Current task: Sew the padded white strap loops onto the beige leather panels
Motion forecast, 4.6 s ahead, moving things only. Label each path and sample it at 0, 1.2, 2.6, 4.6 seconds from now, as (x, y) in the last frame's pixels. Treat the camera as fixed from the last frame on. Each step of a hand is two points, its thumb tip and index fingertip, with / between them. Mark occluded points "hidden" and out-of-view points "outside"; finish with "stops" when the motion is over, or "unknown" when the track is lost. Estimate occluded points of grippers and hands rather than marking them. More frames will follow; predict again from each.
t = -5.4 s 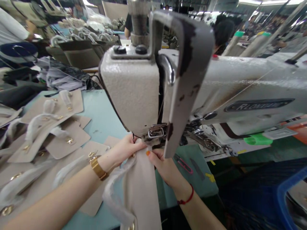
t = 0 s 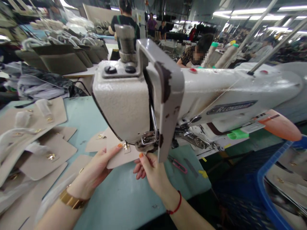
beige leather panel with white strap loop: (120, 153) (120, 151) (117, 178) (124, 182)
beige leather panel with white strap loop: (103, 141) (103, 141) (103, 141) (96, 101)
pink thread snips: (178, 165) (178, 165) (178, 165) (185, 166)
left hand: (124, 146)/(126, 143) (127, 149)/(126, 156) (145, 169)/(148, 174) (51, 113)/(40, 88)
right hand: (142, 152)/(134, 163) (138, 149)/(130, 163) (143, 149)/(150, 165) (185, 168)/(180, 171)

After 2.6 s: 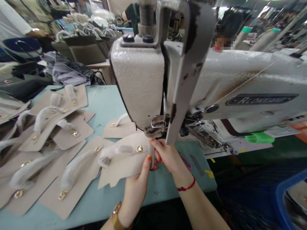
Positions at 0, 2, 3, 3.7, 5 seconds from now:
beige leather panel with white strap loop: (125, 160) (131, 164) (107, 152) (112, 153) (116, 148)
beige leather panel with white strap loop: (120, 127) (112, 86) hidden hidden hidden
pink thread snips: (186, 163) (191, 162) (181, 158) stops
left hand: (151, 157)/(153, 162) (76, 91)/(68, 69) (139, 152)/(143, 139) (142, 151)/(142, 141) (143, 148)/(142, 142)
right hand: (151, 138)/(156, 154) (191, 164)/(185, 166) (152, 146)/(148, 154) (152, 144)/(150, 155) (153, 152)/(145, 161)

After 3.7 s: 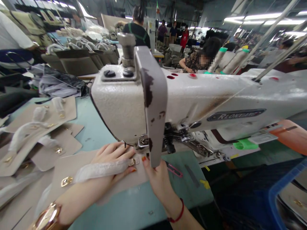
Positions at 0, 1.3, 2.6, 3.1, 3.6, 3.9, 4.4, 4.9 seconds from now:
beige leather panel with white strap loop: (100, 171) (104, 165) (101, 160) (107, 158) (104, 146) (116, 158) (113, 158) (112, 158)
right hand: (144, 157)/(143, 169) (145, 166)/(137, 177) (144, 162)/(139, 178) (143, 154)/(140, 166) (141, 150)/(138, 164) (141, 150)/(139, 164) (144, 153)/(140, 164) (144, 167)/(142, 174)

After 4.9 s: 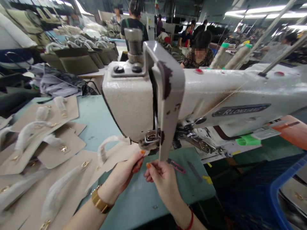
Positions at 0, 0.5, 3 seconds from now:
beige leather panel with white strap loop: (117, 156) (117, 157) (135, 190)
left hand: (143, 151)/(138, 165) (144, 150)/(141, 161) (146, 149)/(146, 148)
right hand: (148, 164)/(145, 171) (151, 183)/(147, 187) (145, 159)/(153, 171)

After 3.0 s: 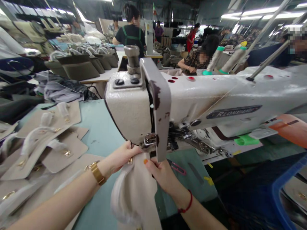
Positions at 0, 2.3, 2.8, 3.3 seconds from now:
beige leather panel with white strap loop: (137, 192) (144, 187) (139, 180) (139, 175)
left hand: (147, 151)/(146, 150) (142, 154)/(141, 153) (142, 147)/(141, 146) (139, 152)/(142, 147)
right hand: (146, 161)/(154, 173) (149, 161)/(154, 173) (147, 154)/(147, 167) (151, 152)/(154, 164)

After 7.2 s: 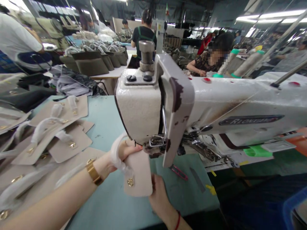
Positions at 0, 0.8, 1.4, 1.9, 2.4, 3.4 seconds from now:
beige leather panel with white strap loop: (137, 169) (138, 170) (139, 168) (140, 168) (142, 166) (144, 166)
left hand: (144, 144)/(141, 142) (145, 150)/(148, 144) (144, 149)/(139, 143) (145, 146)/(146, 140) (146, 150)/(143, 143) (149, 153)/(145, 148)
right hand: (141, 177)/(138, 188) (146, 162)/(144, 173) (147, 158)/(150, 170) (164, 166)/(160, 164) (160, 163)/(157, 165) (160, 154)/(160, 162)

